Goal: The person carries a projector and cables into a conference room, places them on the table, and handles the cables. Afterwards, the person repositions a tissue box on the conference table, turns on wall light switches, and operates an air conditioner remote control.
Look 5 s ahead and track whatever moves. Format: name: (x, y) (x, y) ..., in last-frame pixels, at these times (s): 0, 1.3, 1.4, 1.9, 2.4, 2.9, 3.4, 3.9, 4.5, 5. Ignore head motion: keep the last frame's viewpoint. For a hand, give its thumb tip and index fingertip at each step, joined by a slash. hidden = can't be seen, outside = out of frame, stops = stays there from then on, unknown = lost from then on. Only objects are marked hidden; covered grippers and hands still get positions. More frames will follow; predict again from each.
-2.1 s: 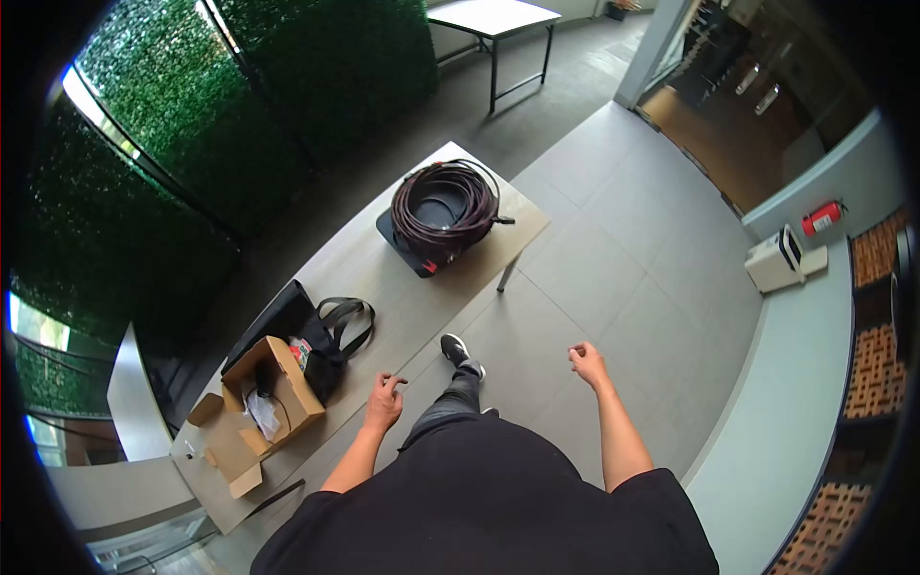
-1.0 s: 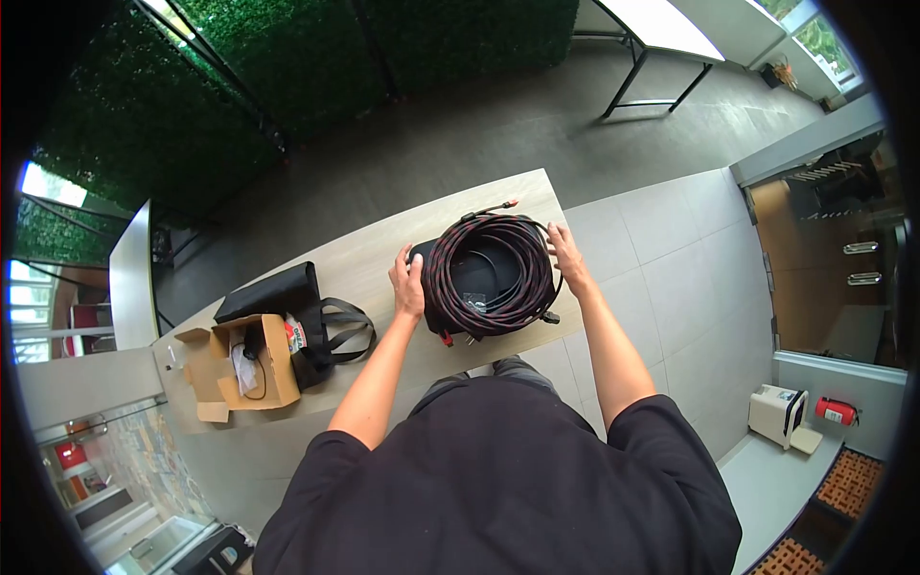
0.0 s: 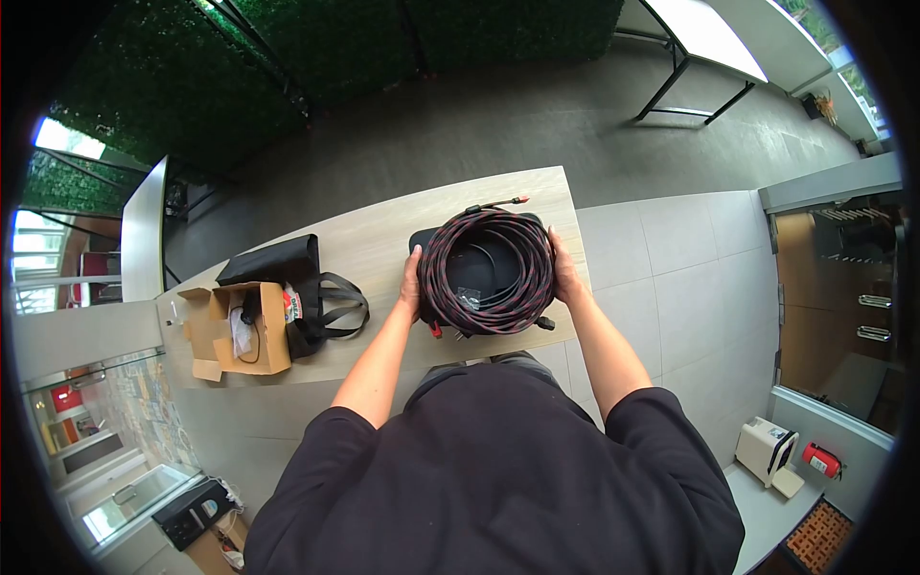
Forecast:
black projector: (479, 275) (480, 273) (481, 273) (483, 275) (480, 291) (402, 361) (329, 475) (289, 518) (226, 505) (192, 500)
coiled red-black braided cables: (487, 270) (484, 272) (485, 271) (488, 277) (485, 297) (398, 374) (321, 492) (279, 530) (216, 513) (185, 506)
left hand: (415, 246)/(438, 249) (414, 256)/(427, 248) (416, 259)/(428, 248) (427, 260)/(426, 246) (416, 294)/(410, 272) (339, 409)/(338, 384) (301, 525)/(305, 504) (275, 558)/(283, 543) (218, 540)/(228, 530) (184, 525)/(193, 518)
right hand: (553, 227)/(525, 232) (528, 239)/(528, 241) (529, 239)/(530, 241) (536, 241)/(527, 242) (536, 248)/(526, 249) (412, 307)/(420, 298) (292, 452)/(308, 432) (246, 504)/(262, 489) (192, 489)/(207, 480) (168, 484)/(180, 481)

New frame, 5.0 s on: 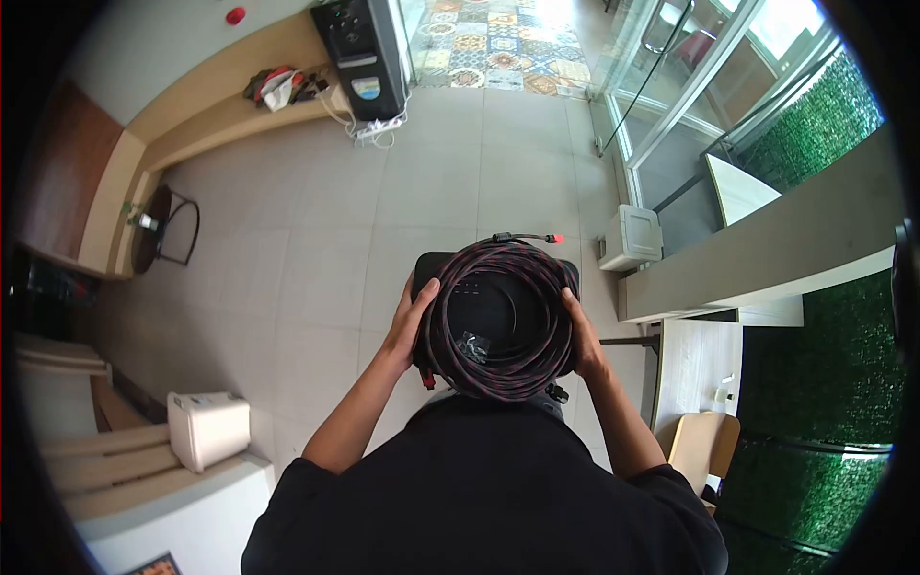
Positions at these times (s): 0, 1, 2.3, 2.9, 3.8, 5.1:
black projector: (494, 312) (503, 44) outside outside outside outside
coiled red-black braided cables: (499, 319) (506, 45) outside outside outside outside
left hand: (434, 279)/(433, 272) (472, 17)/(471, 30) outside outside outside outside
right hand: (569, 291)/(546, 297) (545, 36)/(536, 56) outside outside outside outside

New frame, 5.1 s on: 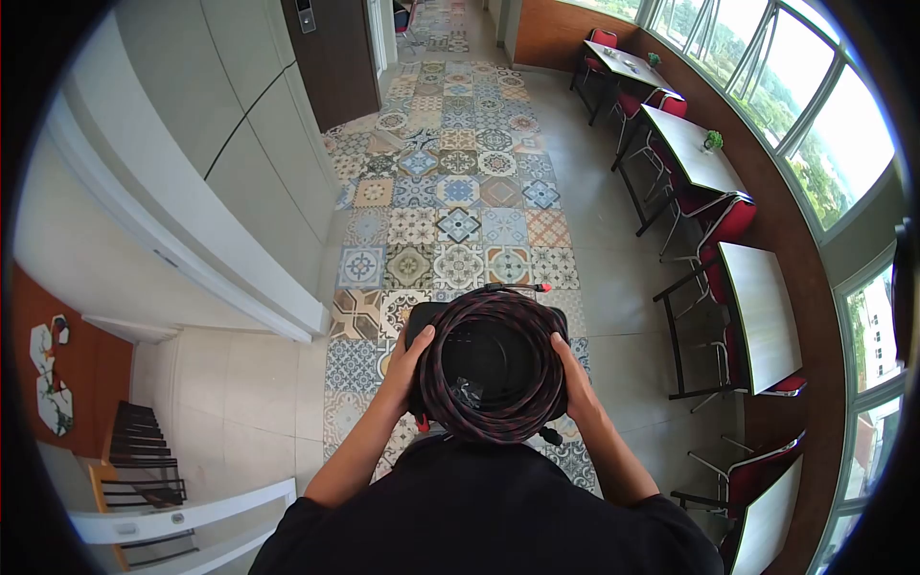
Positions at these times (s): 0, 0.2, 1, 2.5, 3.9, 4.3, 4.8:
black projector: (486, 361) (481, 277) (474, 98) (454, 19) outside outside outside
coiled red-black braided cables: (492, 365) (486, 281) (476, 99) (455, 19) outside outside outside
left hand: (429, 326)/(428, 317) (431, 235)/(430, 240) (443, 76)/(443, 90) (437, 9)/(437, 17) outside outside outside
right hand: (557, 336)/(535, 338) (549, 256)/(529, 266) (511, 87)/(504, 104) (474, 14)/(474, 25) outside outside outside

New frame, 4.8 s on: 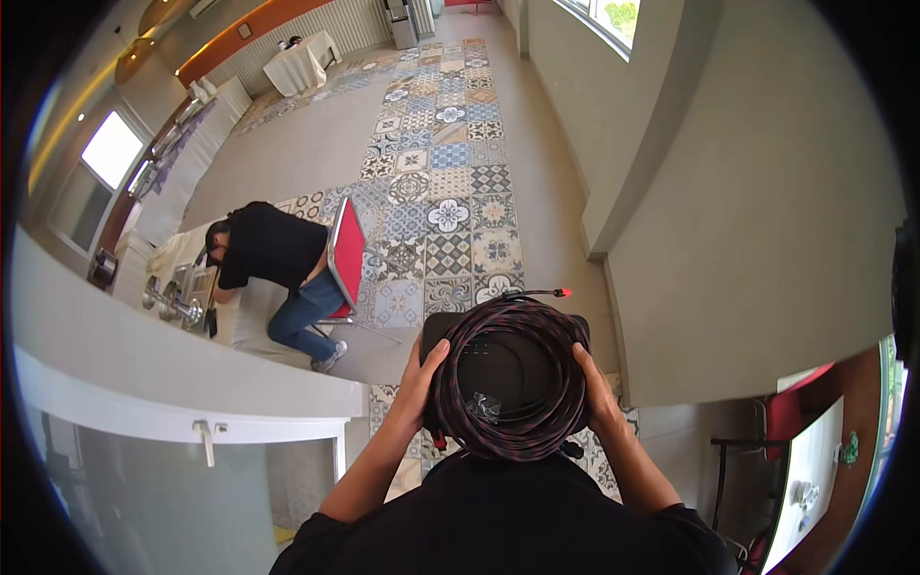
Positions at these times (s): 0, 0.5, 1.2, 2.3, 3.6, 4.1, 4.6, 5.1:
black projector: (505, 372) (501, 211) (469, 95) (447, 27) (446, 5) outside outside outside
coiled red-black braided cables: (509, 378) (507, 214) (472, 96) (449, 28) (447, 5) outside outside outside
left hand: (444, 342)/(444, 328) (449, 179)/(451, 186) (435, 76)/(438, 84) (427, 18)/(428, 26) (430, 0)/(432, 6) outside outside outside
right hand: (579, 346)/(559, 348) (554, 186)/(540, 203) (511, 83)/(504, 98) (471, 19)/(472, 32) outside/(462, 7) outside outside outside

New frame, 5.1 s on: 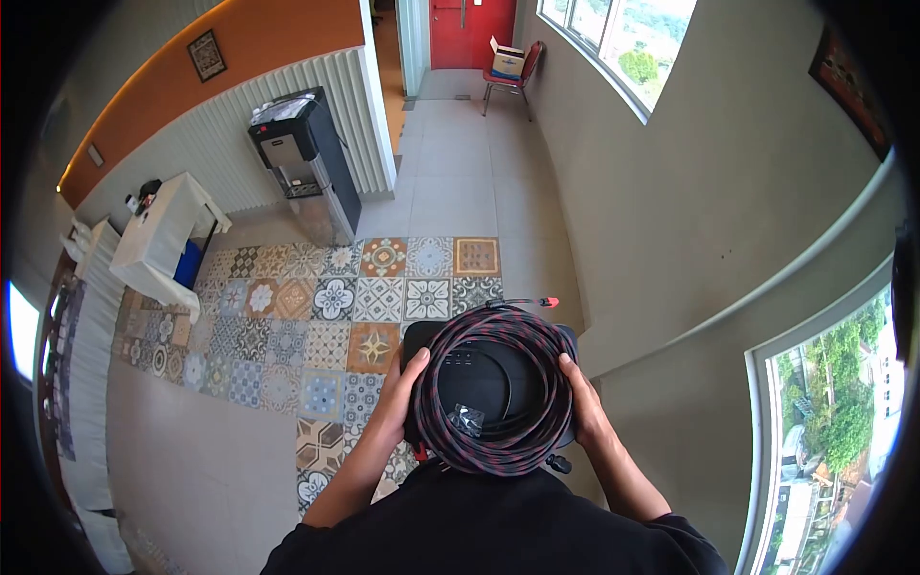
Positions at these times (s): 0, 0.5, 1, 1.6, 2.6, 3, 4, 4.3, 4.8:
black projector: (489, 384) (473, 212) (464, 127) (453, 71) (441, 37) (421, 23) (362, 24) (349, 22) (339, 21)
coiled red-black braided cables: (494, 390) (477, 217) (467, 129) (456, 72) (443, 37) (423, 23) (363, 24) (350, 22) (340, 20)
left hand: (419, 349)/(424, 339) (428, 180)/(428, 192) (429, 105)/(430, 116) (431, 53)/(430, 64) (422, 31)/(420, 40) (405, 15)/(401, 26) (347, 21)/(345, 28) (336, 17)/(334, 25) (328, 17)/(326, 23)
right hand: (567, 356)/(552, 359) (531, 192)/(518, 210) (506, 115)/(497, 132) (486, 63)/(482, 79) unknown

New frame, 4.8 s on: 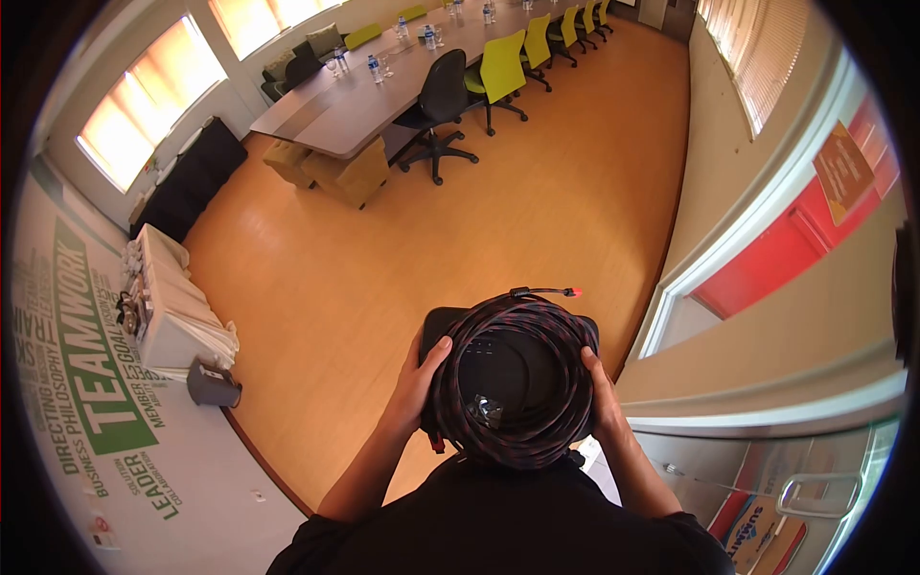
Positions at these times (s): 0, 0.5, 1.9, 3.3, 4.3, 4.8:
black projector: (507, 374) (515, 206) (591, 48) (622, 20) (628, 11) (631, 8)
coiled red-black braided cables: (513, 381) (518, 211) (592, 49) (623, 21) (628, 11) (632, 9)
left hand: (445, 337)/(441, 323) (462, 167)/(461, 178) (570, 31)/(567, 42) (609, 9)/(608, 15) (618, 2)/(616, 7) (622, 0)/(619, 5)
right hand: (588, 349)/(568, 352) (575, 187)/(563, 210) (618, 46)/(612, 59) (640, 22)/(636, 29) (641, 12)/(638, 18) (643, 9)/(640, 15)

